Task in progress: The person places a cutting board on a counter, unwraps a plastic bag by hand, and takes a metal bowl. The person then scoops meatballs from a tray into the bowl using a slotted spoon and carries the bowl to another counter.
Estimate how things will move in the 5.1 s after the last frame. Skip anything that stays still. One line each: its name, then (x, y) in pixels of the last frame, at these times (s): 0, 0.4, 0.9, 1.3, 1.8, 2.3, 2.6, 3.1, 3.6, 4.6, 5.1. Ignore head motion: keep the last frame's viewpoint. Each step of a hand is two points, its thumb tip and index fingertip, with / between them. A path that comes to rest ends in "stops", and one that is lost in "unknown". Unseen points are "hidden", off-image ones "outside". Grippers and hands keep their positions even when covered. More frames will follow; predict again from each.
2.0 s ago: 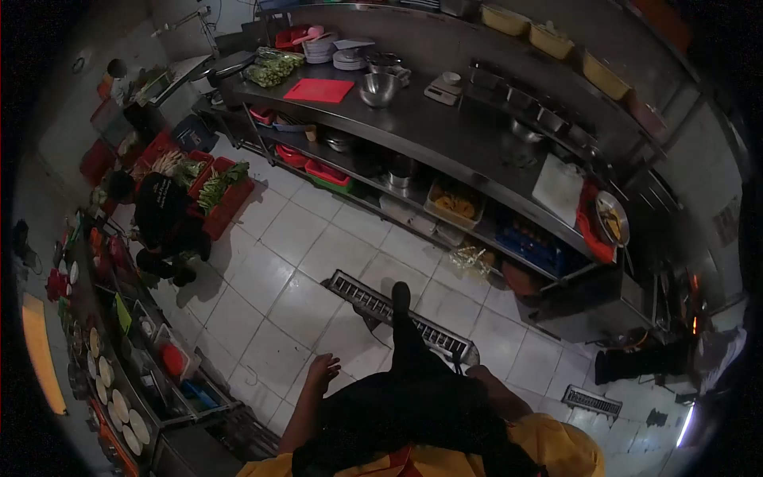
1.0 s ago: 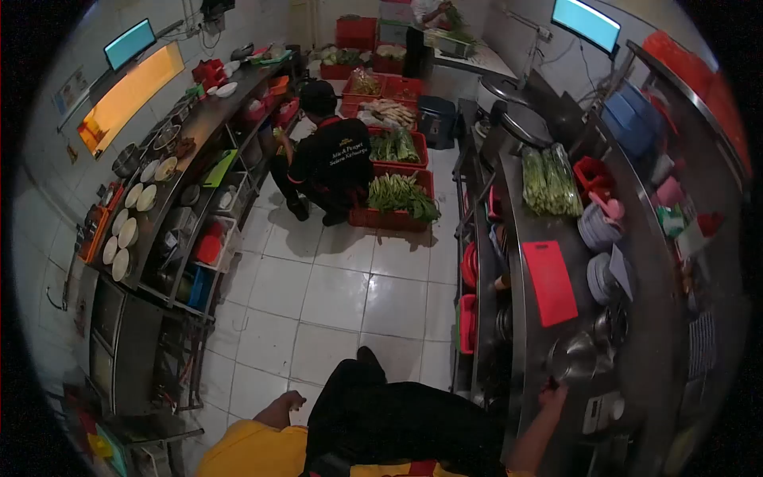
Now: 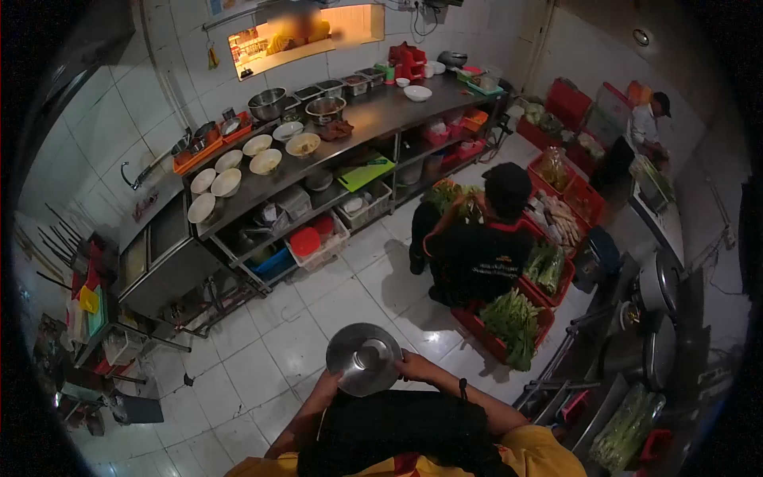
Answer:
steel mixing bowl: (364, 359) (338, 280) (352, 218) (371, 185) (377, 164) (365, 187) (370, 186) (391, 129) (391, 143) (470, 116) (476, 127)
left hand: (344, 369)/(345, 363) (324, 296)/(323, 291) (343, 228)/(337, 224) (358, 192)/(356, 192) (362, 161)/(364, 161) (343, 192)/(344, 196) (348, 190)/(347, 194) (368, 160)/(368, 166) (374, 149)/(375, 156) (455, 118)/(456, 121) (459, 127)/(458, 131)
right hand: (395, 360)/(394, 357) (374, 281)/(379, 281) (382, 213)/(384, 220) (387, 186)/(395, 195) (389, 186)/(393, 189) (395, 167)/(416, 181) (401, 182)/(418, 193) (402, 108)/(400, 101) (414, 121)/(408, 118) (465, 152)/(466, 159) (488, 139)/(488, 146)

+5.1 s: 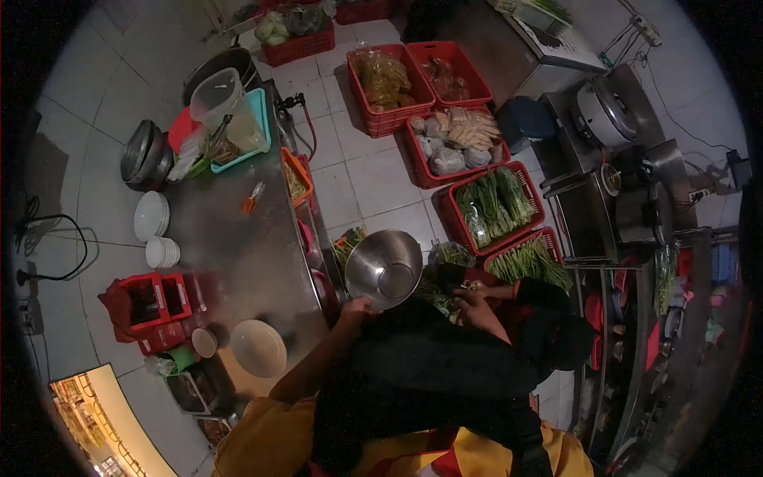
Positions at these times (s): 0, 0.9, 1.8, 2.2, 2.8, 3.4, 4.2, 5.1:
steel mixing bowl: (384, 270) (379, 156) (318, 55) (278, 4) (257, 7) (259, 14) (307, 32) (294, 22)
dark green cloth: hidden hidden (227, 63) (227, 63) (227, 63) (227, 63) (217, 70) (216, 52)
left hand: (374, 309)/(374, 307) (362, 178)/(362, 182) (313, 71)/(311, 74) (274, 18)/(263, 25) (261, 14)/(247, 26) (271, 15)/(258, 28) (318, 11)/(321, 17) (299, 6)/(303, 10)
right hand: (458, 299)/(456, 293) (457, 167)/(456, 170) (381, 74)/(378, 80) (350, 30)/(352, 34) (314, 19)/(316, 22) (285, 26)/(287, 29) (219, 63)/(221, 63) (211, 49)/(204, 52)

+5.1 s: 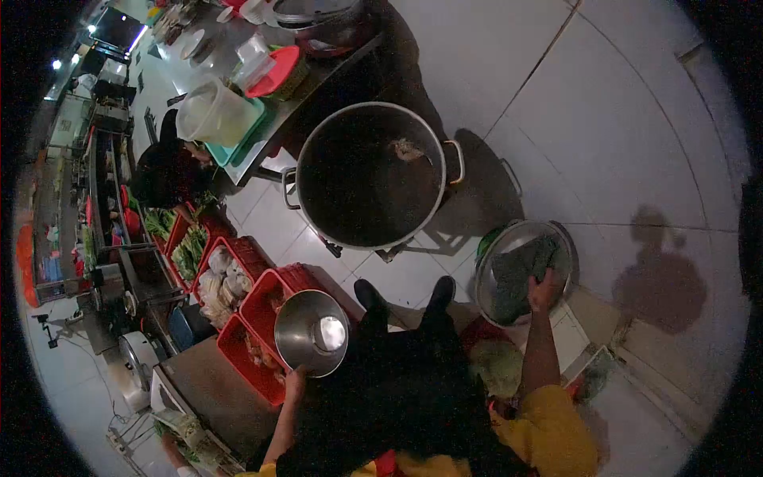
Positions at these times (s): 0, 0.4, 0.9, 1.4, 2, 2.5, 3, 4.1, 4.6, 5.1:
steel mixing bowl: (311, 334) (280, 301) (256, 318) (246, 330) (264, 320) (286, 300) (346, 295) (363, 347) (368, 342) (422, 340)
large round metal pot lid: (525, 273) (500, 254) (369, 177) stops
dark green cloth: (521, 274) (497, 257) (358, 179) (352, 177) (353, 180) (365, 179) stops
long-handled wire skimmer: (528, 321) (528, 321) (528, 321) (528, 321) (528, 321) (528, 321) (528, 321) (522, 290) (521, 296) (524, 304)
left hand: (308, 365)/(309, 361) (271, 332)/(273, 319) (256, 347)/(253, 332) (247, 357)/(241, 343) (264, 351)/(261, 339) (274, 323)/(274, 307) (326, 317)/(327, 303) (343, 374)/(343, 361) (352, 372)/(343, 358) (406, 358)/(394, 341)
right hand: (532, 275)/(546, 267) (514, 262)/(536, 241) (366, 161)/(379, 137) (356, 164)/(367, 142) (360, 166)/(372, 143) (452, 351)/(465, 341) (466, 404)/(470, 404) (521, 317)/(523, 318) (520, 315)/(523, 308) (523, 329)/(525, 327)

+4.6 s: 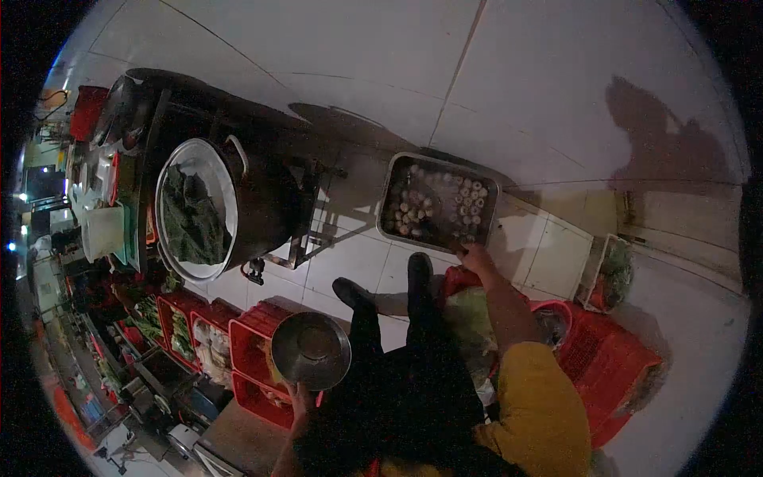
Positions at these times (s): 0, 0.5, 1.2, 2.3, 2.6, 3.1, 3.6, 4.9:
steel mixing bowl: (311, 351) (330, 333) (387, 256) (417, 242) (382, 268) (354, 291) stops
long-handled wire skimmer: (446, 233) (454, 239) (474, 251) (501, 238) (478, 208) (451, 196) (472, 204) (436, 232)
batch of meatballs: (435, 205) (440, 202) (452, 212) (420, 230) (387, 257) (360, 278) stops
left hand: (308, 385)/(294, 374) (314, 359)/(303, 345) (369, 276)/(345, 256) (396, 264)/(385, 247) (367, 292)/(355, 271) (338, 320)/(327, 302) (340, 323)/(330, 307) (341, 317)/(332, 300)
right hand: (457, 254)/(461, 243) (471, 268)/(476, 264) (498, 291)/(498, 278) (523, 301)/(523, 278) (521, 251)/(516, 231) (490, 206)/(471, 190) (520, 218)/(522, 215) (460, 260)/(459, 257)

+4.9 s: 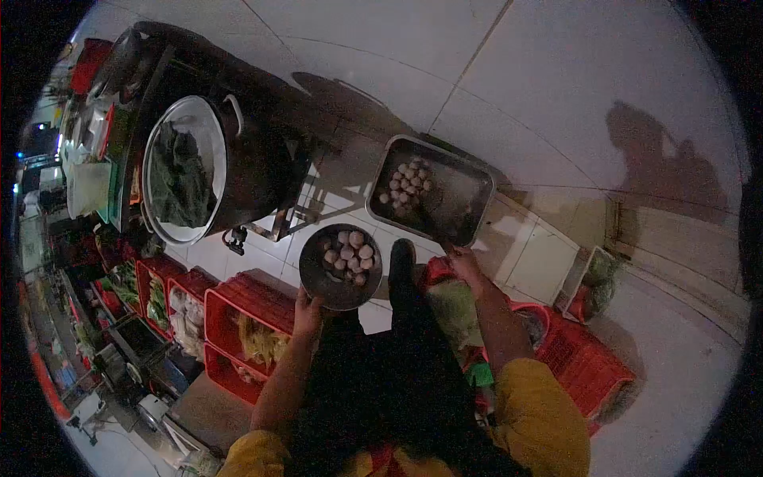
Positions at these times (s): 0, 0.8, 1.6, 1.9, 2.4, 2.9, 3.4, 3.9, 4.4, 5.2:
steel mixing bowl: (341, 267) (393, 215) (434, 206) (435, 207) (420, 220) (347, 271) (321, 289) (321, 283) (323, 285) (353, 259)
long-handled wire skimmer: (426, 219) (474, 234) (474, 233) (486, 221) (506, 196) (457, 175) (475, 190) (445, 217) (413, 209) (451, 219)
batch of meatballs: (348, 256) (395, 210) (438, 203) (437, 207) (424, 217) (352, 264) (327, 283) (324, 277) (328, 279) (359, 253)
left hand: (321, 295)/(313, 277) (374, 237)/(359, 215) (413, 224)/(401, 203) (412, 227)/(401, 204) (392, 240)/(387, 217) (324, 293)/(319, 274) (300, 313)/(294, 295) (299, 310)/(291, 291) (302, 312)/(295, 293) (331, 287)/(324, 266)
right hand: (446, 250)/(445, 247) (499, 285)/(494, 275) (490, 303)/(496, 284) (495, 304)/(504, 283) (518, 290)/(529, 270) (492, 228)/(488, 205) (520, 221)/(516, 213) (464, 255)/(465, 251) (428, 250)/(430, 248) (472, 276)/(475, 264)

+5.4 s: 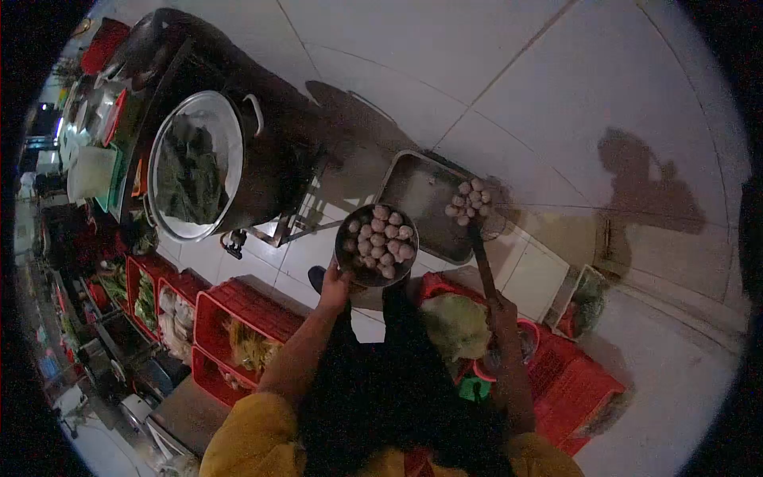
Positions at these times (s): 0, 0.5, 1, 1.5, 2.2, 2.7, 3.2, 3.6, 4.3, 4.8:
steel mixing bowl: (376, 246) (421, 212) (433, 220) (430, 226) (322, 306) (305, 325) (307, 338) (311, 339) (314, 334) (313, 327)
long-handled wire skimmer: (476, 238) (472, 233) (486, 230) (506, 217) (472, 227) (470, 232) (452, 229) (461, 229) (446, 216) (416, 229)
batch of meatballs: (379, 240) (428, 207) (436, 219) (433, 225) (327, 302) (308, 322) (310, 334) (316, 336) (320, 331) (320, 324)
left hand: (353, 270)/(345, 249) (399, 238)/(387, 217) (413, 240)/(400, 215) (405, 244)/(400, 224) (303, 333)/(296, 315) (293, 355)/(287, 340) (298, 371)/(288, 356) (297, 369)/(290, 355) (303, 362)/(297, 347) (301, 357)/(295, 343)
right hand: (493, 296)/(489, 289) (506, 309)/(507, 300) (498, 309)/(508, 287) (516, 304)/(526, 284) (457, 265)/(465, 245) (444, 280)/(459, 273) (438, 264)/(446, 255) (449, 271)/(455, 262) (466, 266)/(467, 252) (426, 266)/(427, 266)

